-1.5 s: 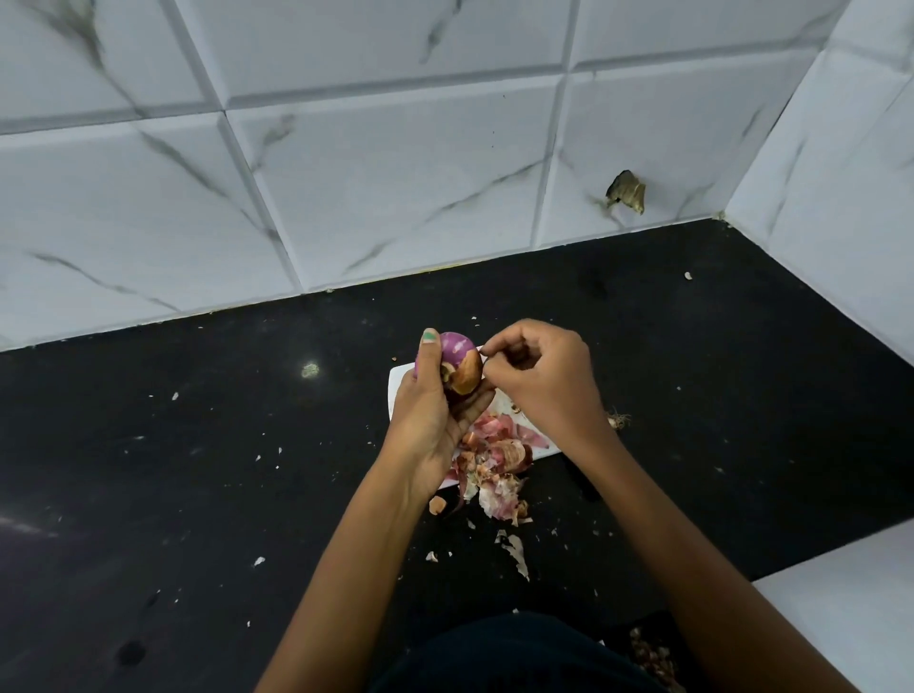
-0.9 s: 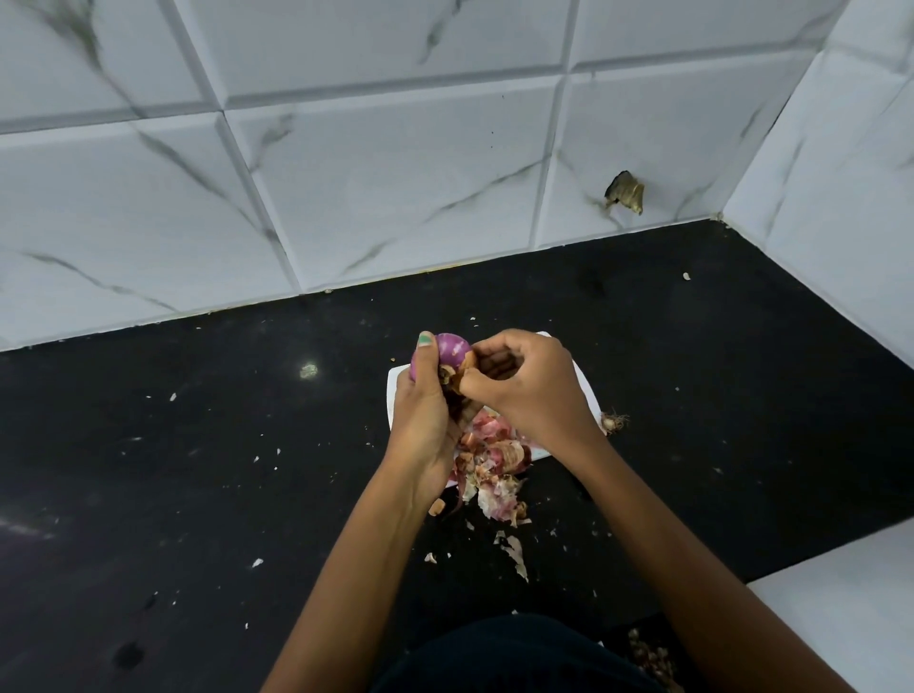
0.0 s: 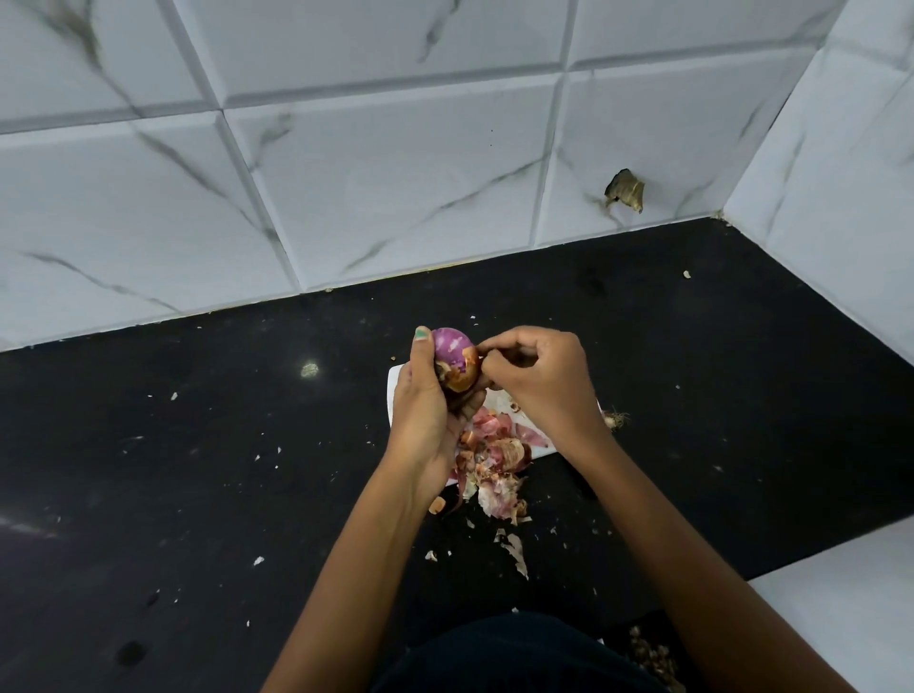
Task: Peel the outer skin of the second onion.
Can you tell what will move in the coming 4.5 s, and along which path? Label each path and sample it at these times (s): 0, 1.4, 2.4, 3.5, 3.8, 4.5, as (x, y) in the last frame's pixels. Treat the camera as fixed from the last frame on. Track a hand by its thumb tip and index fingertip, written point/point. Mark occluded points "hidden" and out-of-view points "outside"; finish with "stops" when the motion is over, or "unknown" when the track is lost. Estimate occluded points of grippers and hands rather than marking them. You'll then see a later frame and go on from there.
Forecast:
purple onion: (454, 359) (441, 364) (435, 365) (450, 354) (434, 349) (434, 352)
left hand: (429, 328)/(467, 347) (420, 322)/(463, 357) (410, 325)/(454, 348) (427, 337)/(445, 341) (430, 320)/(434, 329) (432, 324)/(433, 332)
right hand: (488, 354)/(474, 346) (475, 355)/(463, 344) (461, 352)/(465, 352) (476, 366)/(467, 341) (458, 359)/(456, 331) (455, 360)/(461, 351)

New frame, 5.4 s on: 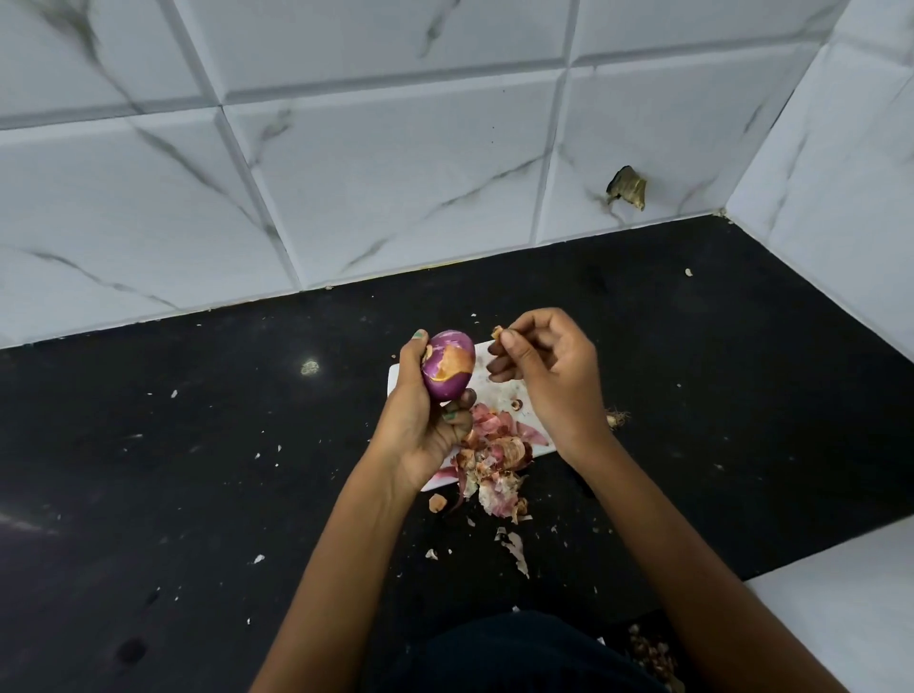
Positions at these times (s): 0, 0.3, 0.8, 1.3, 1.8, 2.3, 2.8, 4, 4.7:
left hand: (433, 328)/(467, 362) (432, 330)/(464, 358) (406, 324)/(433, 339) (417, 321)/(445, 343) (415, 324)/(444, 345) (419, 328)/(450, 347) (410, 335)/(441, 348) (417, 350)/(437, 346) (419, 320)/(444, 343)
right hand: (505, 333)/(507, 331) (485, 348)/(485, 356) (456, 358)/(459, 353) (456, 366)/(468, 342) (472, 359)/(471, 346) (477, 361)/(475, 350) (461, 365)/(466, 361) (456, 372)/(451, 360) (460, 369)/(464, 353)

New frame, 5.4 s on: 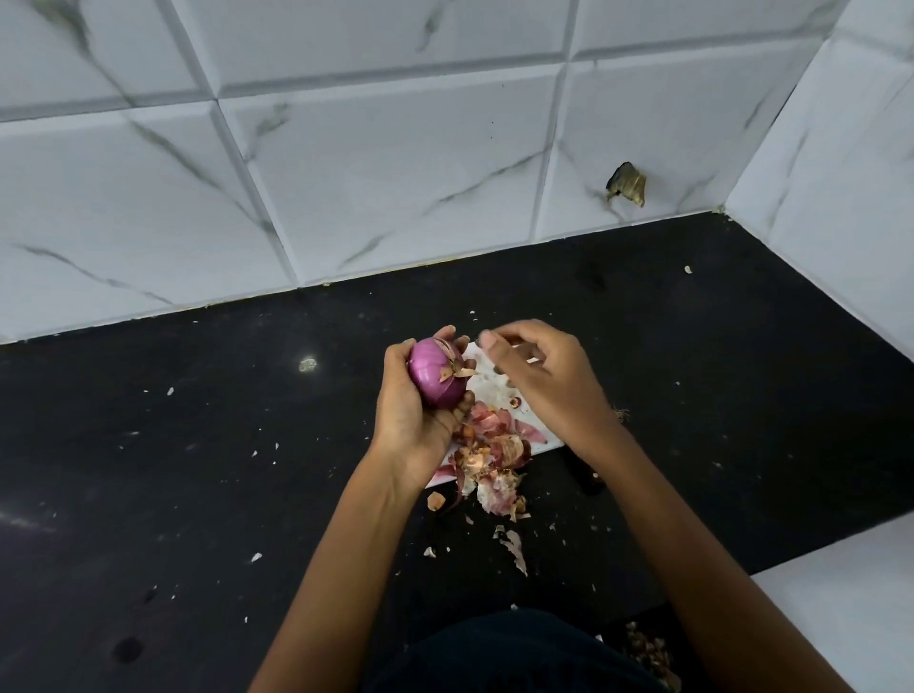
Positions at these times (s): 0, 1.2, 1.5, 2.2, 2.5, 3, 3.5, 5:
purple onion: (437, 372) (439, 377) (430, 376) (439, 379) (433, 383) (432, 384) (426, 387) (420, 386)
left hand: (422, 339)/(461, 333) (432, 345)/(472, 342) (416, 343)/(461, 338) (422, 344)/(464, 347) (417, 339)/(461, 356) (419, 339)/(457, 360) (412, 344)/(452, 359) (410, 354)/(448, 361)
right hand: (482, 338)/(480, 345) (455, 379)/(459, 355) (442, 378)/(452, 369) (489, 362)/(484, 356) (449, 378)/(438, 343) (449, 376)/(449, 370) (447, 379)/(443, 368) (440, 382)/(426, 363)

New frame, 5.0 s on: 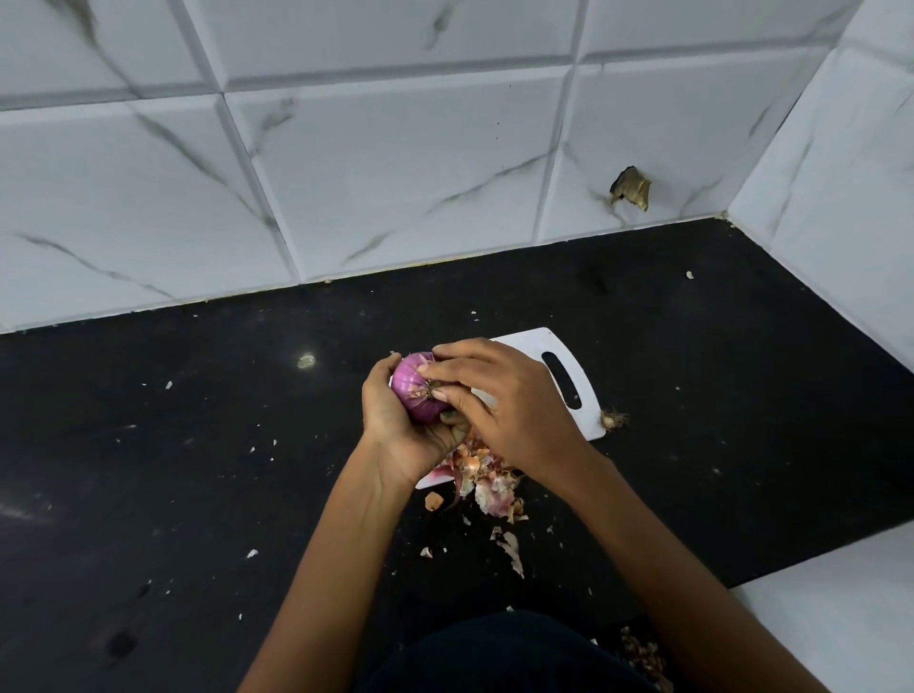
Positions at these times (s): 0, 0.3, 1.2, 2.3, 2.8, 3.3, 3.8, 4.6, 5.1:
purple onion: (421, 386) (427, 388) (426, 386) (435, 374) (435, 376) (437, 375) (431, 373) (429, 376) (428, 379)
left hand: (412, 353)/(450, 361) (414, 353)/(455, 368) (414, 351)/(449, 364) (423, 340)/(476, 351) (428, 334)/(469, 353) (426, 344)/(457, 355) (420, 337)/(463, 344) (419, 334)/(458, 354) (421, 336)/(457, 362)
right hand: (442, 382)/(428, 363) (441, 386)/(436, 351) (445, 384)/(441, 369) (433, 393)/(453, 352) (462, 375)/(459, 354) (505, 341)/(487, 352) (481, 354)/(474, 364) (448, 378)/(453, 370) (450, 378)/(446, 365)

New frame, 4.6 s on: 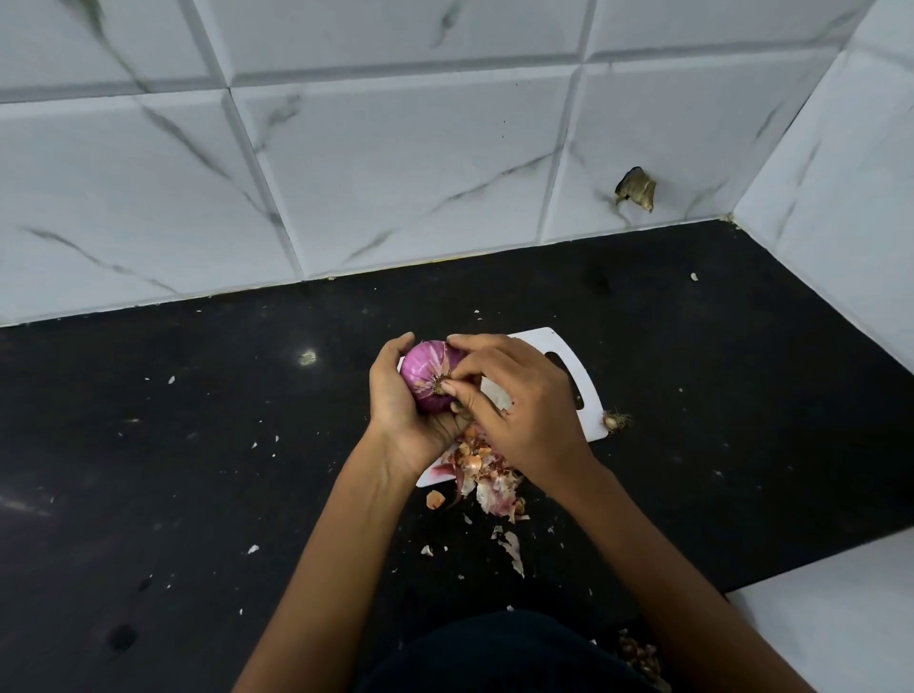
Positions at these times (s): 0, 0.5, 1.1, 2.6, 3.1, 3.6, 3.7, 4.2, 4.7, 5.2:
purple onion: (433, 374) (431, 377) (436, 374) (441, 368) (451, 376) (461, 349) (462, 349) (457, 362) (448, 360) (445, 357)
left hand: (423, 332)/(462, 352) (425, 334)/(461, 360) (424, 340)/(469, 353) (430, 323)/(479, 344) (399, 309)/(461, 342) (401, 318)/(463, 329) (415, 325)/(478, 339) (437, 323)/(479, 340) (437, 329)/(465, 331) (439, 335)/(465, 333)
right hand: (452, 376)/(457, 369) (454, 377)/(450, 364) (480, 352)/(471, 337) (453, 375)/(464, 350) (465, 359)/(466, 349) (455, 391)/(475, 317) (455, 393)/(481, 316) (462, 398)/(462, 332) (462, 352)/(464, 333) (471, 351)/(473, 351)

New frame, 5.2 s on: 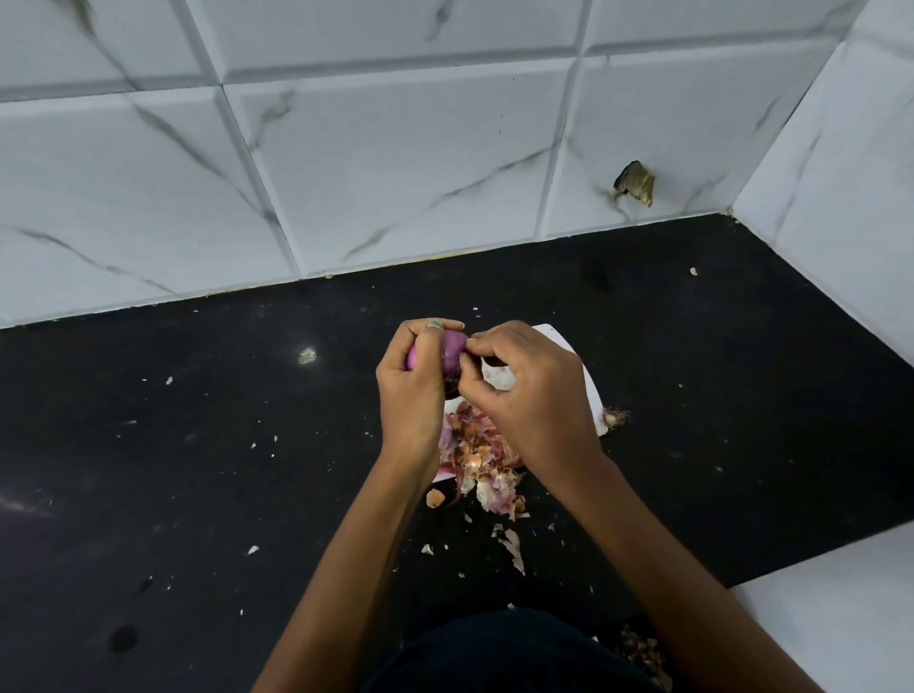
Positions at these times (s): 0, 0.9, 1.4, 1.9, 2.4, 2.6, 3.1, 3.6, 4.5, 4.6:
purple onion: (443, 356) (447, 366) (452, 373) (434, 379) (466, 357) (471, 341) (454, 358) (448, 358) (453, 377) (456, 380)
left hand: (437, 334)/(462, 332) (462, 321)/(463, 334) (449, 337)/(463, 336) (417, 318)/(444, 348) (428, 351)/(466, 320) (481, 358)/(466, 311) (413, 319)/(489, 349) (429, 316)/(464, 346) (461, 316)/(464, 374) (455, 322)/(475, 373)
right hand: (469, 349)/(471, 350) (481, 341)/(474, 344) (522, 327)/(515, 320) (516, 335)/(500, 334) (480, 341)/(477, 329) (496, 331)/(485, 335) (459, 375)/(461, 320) (468, 347)/(469, 324) (475, 365)/(474, 359) (487, 353)/(480, 359)

